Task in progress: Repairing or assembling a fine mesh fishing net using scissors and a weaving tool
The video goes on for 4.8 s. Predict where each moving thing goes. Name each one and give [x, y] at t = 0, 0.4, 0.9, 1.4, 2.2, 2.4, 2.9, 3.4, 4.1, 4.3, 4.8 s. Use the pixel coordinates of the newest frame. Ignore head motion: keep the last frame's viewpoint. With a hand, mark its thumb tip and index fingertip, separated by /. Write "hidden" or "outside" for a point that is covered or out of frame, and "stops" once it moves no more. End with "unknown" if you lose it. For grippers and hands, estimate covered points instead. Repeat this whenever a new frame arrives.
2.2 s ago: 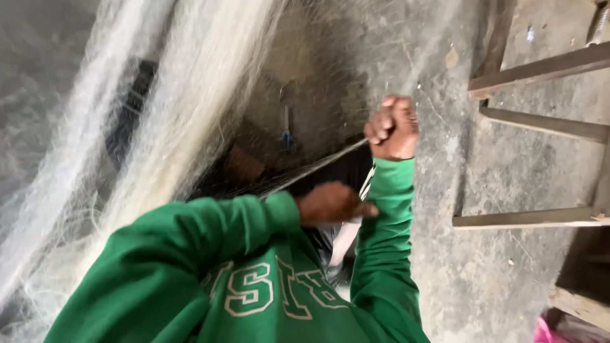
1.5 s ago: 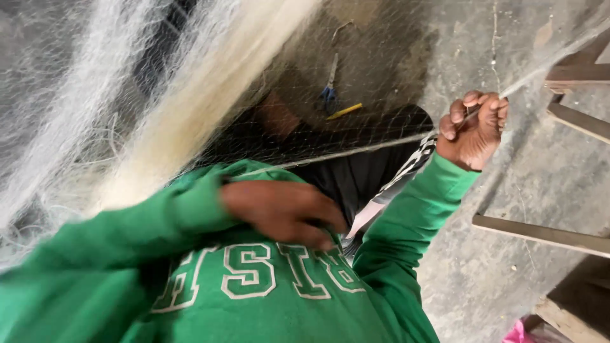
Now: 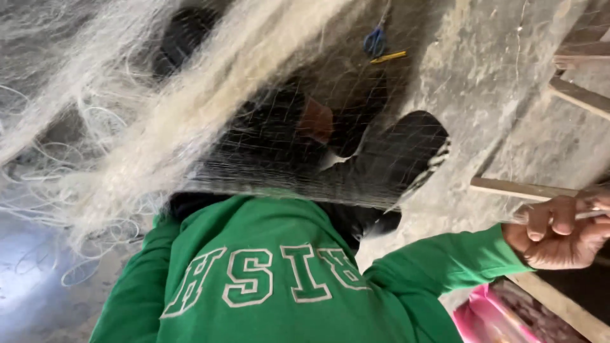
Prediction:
white fine mesh fishing net: [219, 91] [227, 89] [253, 67] [270, 93] [237, 111] [231, 110] [315, 79] [399, 23] [372, 26] [367, 26] [278, 76]
left hand: [162, 240]/[163, 220] [194, 240]/[192, 222] [347, 151]/[343, 120] [398, 205]/[391, 196] [402, 285]/[415, 265] [407, 287]/[420, 267] [422, 200]/[414, 183] [419, 169]/[413, 132] [441, 266]/[431, 258] [451, 264]/[451, 250] [413, 218]/[408, 193]
right hand: [605, 231]/[609, 213] [583, 207]/[597, 189] [578, 219]/[590, 208] [577, 210]/[584, 195] [473, 195]/[531, 183] [477, 190]/[473, 182] [497, 217]/[489, 221] [508, 233]/[499, 227] [491, 213]/[492, 219] [495, 220]/[492, 215] [487, 209]/[497, 210]

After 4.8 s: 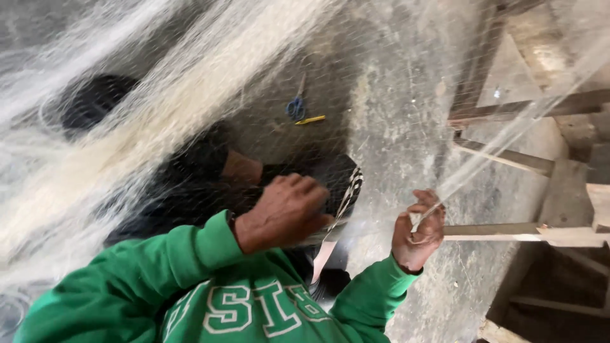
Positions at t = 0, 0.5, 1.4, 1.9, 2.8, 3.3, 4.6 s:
white fine mesh fishing net: [191, 100] [177, 100] [204, 89] [219, 88] [307, 5] [278, 1] [185, 109]
left hand: [332, 224]/[323, 200] [347, 277]/[338, 266] [347, 235]/[349, 209] [352, 257]/[354, 239] [333, 157]/[325, 142] [355, 257]/[350, 236] [345, 235]/[347, 204]
right hand: [405, 216]/[410, 211] [393, 194]/[378, 189] [416, 210]/[401, 210] [413, 202]/[415, 183] [412, 223]/[401, 218] [416, 214]/[421, 196] [408, 202]/[400, 217]

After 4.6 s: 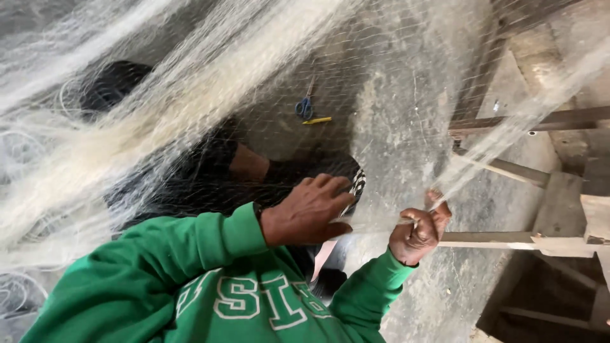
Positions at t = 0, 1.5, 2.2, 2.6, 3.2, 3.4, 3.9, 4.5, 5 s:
white fine mesh fishing net: [200, 100] [216, 88] [208, 87] [235, 63] [294, 16] [295, 26] [254, 60] [257, 55] [254, 60]
left hand: [349, 231]/[352, 202] [315, 184]/[306, 172] [338, 259]/[332, 243] [346, 266]/[343, 249] [318, 159]/[307, 144] [337, 211]/[320, 204] [338, 253]/[335, 250] [341, 248]/[333, 249] [339, 279]/[345, 263]
right hand: [410, 202]/[402, 217] [399, 196]/[390, 205] [383, 194]/[393, 199] [383, 199]/[377, 192] [402, 224]/[397, 218] [403, 228]/[399, 219] [465, 267]/[463, 249] [379, 200]/[371, 199] [385, 199]/[376, 200]

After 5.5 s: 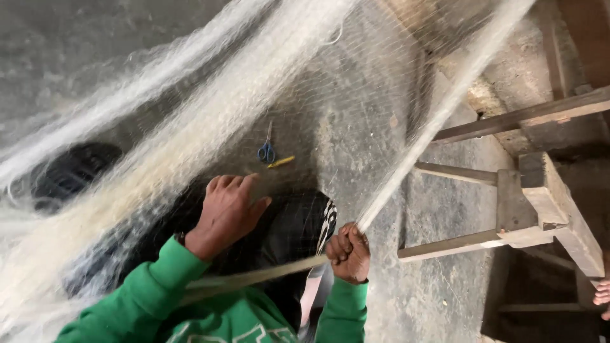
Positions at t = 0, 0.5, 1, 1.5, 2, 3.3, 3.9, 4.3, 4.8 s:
white fine mesh fishing net: [205, 124] [170, 159] [150, 178] [132, 199] [144, 186] [180, 157] [178, 160] [183, 154] [196, 145]
left hand: [269, 202]/[258, 178] [276, 239]/[266, 243] [296, 281]/[287, 275] [308, 314]/[305, 294] [276, 238]/[275, 235] [280, 221]/[283, 206] [282, 236]/[271, 244] [320, 272]/[319, 271] [265, 199]/[265, 186]
right hand: [354, 227]/[345, 233] [354, 221]/[342, 223] [360, 226]/[337, 210] [320, 236]/[323, 200] [322, 247]/[325, 208] [346, 260]/[352, 258] [331, 233]/[318, 218] [338, 238]/[334, 248] [353, 245]/[348, 257]

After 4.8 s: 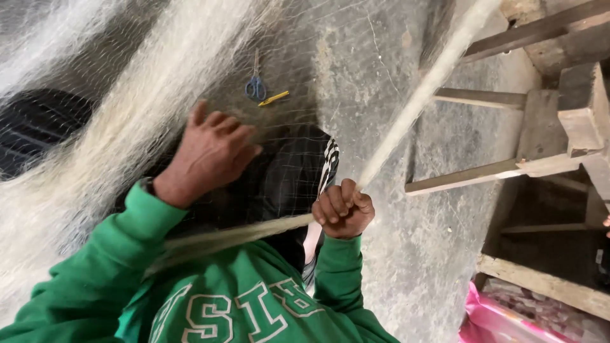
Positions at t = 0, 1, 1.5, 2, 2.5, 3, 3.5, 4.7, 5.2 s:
white fine mesh fishing net: [162, 91] [155, 91] [143, 101] [137, 130] [137, 133] [135, 120] [135, 108] [103, 141] [107, 128]
left hand: [256, 150]/[254, 135] [228, 133]/[174, 120] [214, 170]/[180, 133] [236, 203]/[203, 162] [233, 198]/[192, 155] [256, 197]/[226, 189] [316, 249]/[319, 224] unknown
right hand: [358, 195]/[352, 207] [348, 199]/[340, 208] [347, 195]/[339, 204] [319, 212]/[305, 211] [327, 214]/[318, 225] [332, 193]/[319, 173] [320, 190]/[308, 185] [344, 208]/[342, 214] [344, 208]/[342, 211]

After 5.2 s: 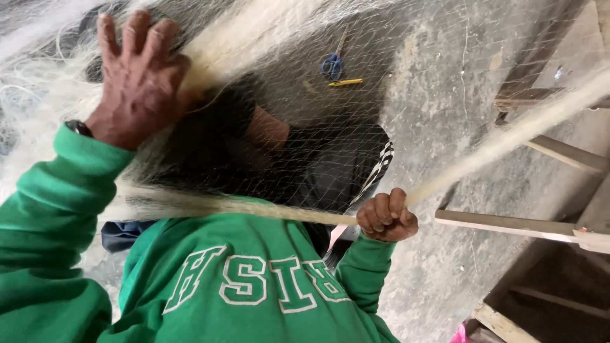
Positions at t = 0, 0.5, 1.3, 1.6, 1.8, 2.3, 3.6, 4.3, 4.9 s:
white fine mesh fishing net: [205, 62] outside outside outside outside outside outside [145, 53] [165, 72]
right hand: [401, 215]/[396, 217] [405, 219]/[396, 222] [400, 219]/[395, 224] [399, 216]/[391, 219] [399, 218]/[390, 220] [401, 222]/[392, 224] [371, 192]/[366, 182] [372, 193]/[379, 198] [390, 184]/[384, 187]

